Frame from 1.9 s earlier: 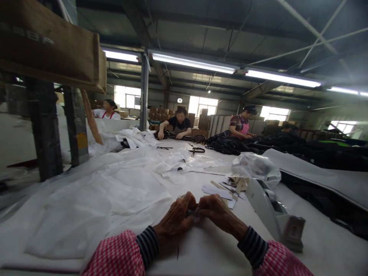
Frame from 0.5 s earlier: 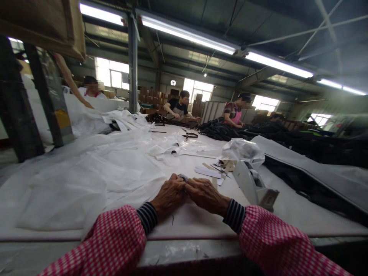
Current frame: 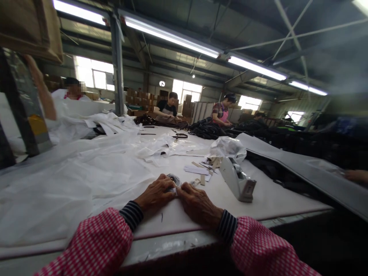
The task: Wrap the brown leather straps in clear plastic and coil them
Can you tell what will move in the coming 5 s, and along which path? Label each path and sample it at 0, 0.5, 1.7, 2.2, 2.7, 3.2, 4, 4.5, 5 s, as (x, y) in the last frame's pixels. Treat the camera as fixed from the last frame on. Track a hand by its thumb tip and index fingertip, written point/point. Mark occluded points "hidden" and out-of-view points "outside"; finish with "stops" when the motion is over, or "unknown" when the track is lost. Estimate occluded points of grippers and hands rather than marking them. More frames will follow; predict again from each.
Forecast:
coiled strap wrapped in clear plastic: (174, 183) hidden (171, 175) (168, 175) (166, 174) (172, 181) hidden hidden hidden
right hand: (184, 200)/(174, 194) (246, 174)/(247, 178) (242, 192)/(244, 196) (172, 173)/(177, 180) (172, 174)/(178, 182) (175, 171)/(176, 184) (158, 216)/(171, 216) (157, 214)/(167, 214) (159, 203)/(165, 205)

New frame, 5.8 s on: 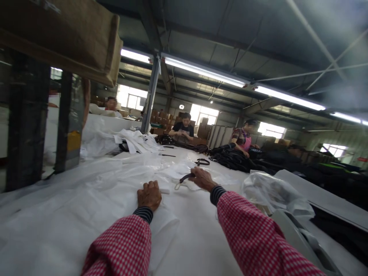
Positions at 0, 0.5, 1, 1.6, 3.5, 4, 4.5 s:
brown leather strap with gold clasps: (194, 171) (238, 98) (246, 113) (186, 245) (245, 225) (216, 95) (208, 192)
left hand: (157, 191)/(158, 184) (184, 181)/(183, 170) (206, 202)/(203, 207) (197, 209)/(191, 211) (141, 127)/(139, 131) (172, 156)/(170, 156) (209, 240)/(209, 231)
right hand: (189, 177)/(191, 176) (271, 61)/(244, 86) (310, 69)/(292, 82) (201, 214)/(189, 206) unknown

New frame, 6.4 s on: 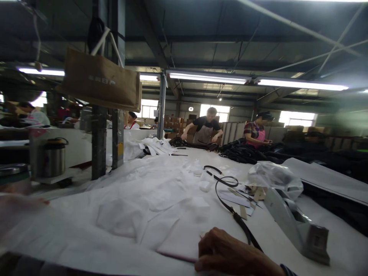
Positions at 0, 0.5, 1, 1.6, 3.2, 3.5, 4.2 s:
long clear plastic sleeve: (98, 245) outside outside (111, 258) outside outside outside
right hand: (197, 266)/(207, 269) outside outside (149, 210)/(143, 209) unknown

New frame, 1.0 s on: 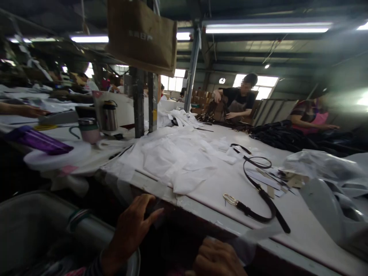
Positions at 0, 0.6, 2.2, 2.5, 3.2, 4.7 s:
long clear plastic sleeve: (184, 234) (156, 190) (217, 268) (217, 237) (205, 239) (188, 225)
left hand: (160, 210)/(156, 205) (148, 216)/(148, 218) (196, 253)/(189, 254) (205, 223)/(197, 223) (199, 220)/(188, 212) (185, 207)/(177, 202)
right hand: (187, 259)/(200, 270) (180, 168)/(175, 166) unknown

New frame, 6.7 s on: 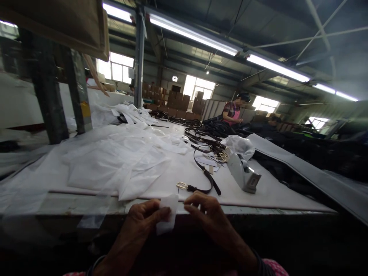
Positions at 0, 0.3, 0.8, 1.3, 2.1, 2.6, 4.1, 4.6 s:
brown leather strap with gold clasps: (202, 168) (201, 167) (210, 174) (208, 175) (211, 189) (209, 189) (201, 180) (198, 159)
long clear plastic sleeve: (167, 213) (169, 211) (164, 217) (160, 226) (153, 239) (154, 240) (158, 226) (172, 204)
left hand: (173, 208)/(171, 217) (174, 201)/(173, 211) (165, 213)/(161, 227) (161, 218)/(160, 230) (161, 224)/(158, 235) (160, 223)/(158, 239) (174, 190)/(171, 208) (187, 172)/(191, 187)
right hand: (185, 204)/(185, 209) (195, 189)/(193, 188) (183, 194)/(184, 201) (186, 198)/(186, 205) (191, 216)/(191, 223) (200, 194)/(197, 203) (209, 171)/(204, 175) (194, 171)/(192, 170)

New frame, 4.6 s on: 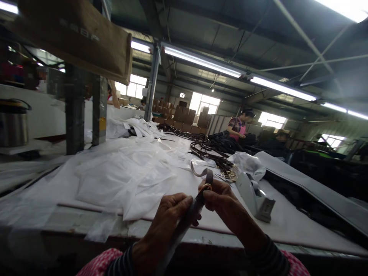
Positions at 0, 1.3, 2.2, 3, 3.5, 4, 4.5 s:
brown leather strap with gold clasps: (207, 180) (208, 187) (209, 170) (226, 124) (221, 120) (228, 99) (254, 85)
long clear plastic sleeve: (179, 232) (184, 233) (192, 233) (184, 188) (185, 182) (194, 169) (214, 185)
left hand: (196, 195)/(200, 213) (204, 186)/(203, 201) (190, 193)/(197, 209) (214, 124)/(207, 140) (215, 121)/(206, 133) (216, 104)/(224, 107) (259, 63)/(271, 71)
right hand: (204, 194)/(201, 193) (214, 168)/(200, 169) (214, 141)/(192, 144) (251, 103)/(230, 104) (260, 95)/(228, 102) (287, 52)/(246, 82) outside/(256, 42)

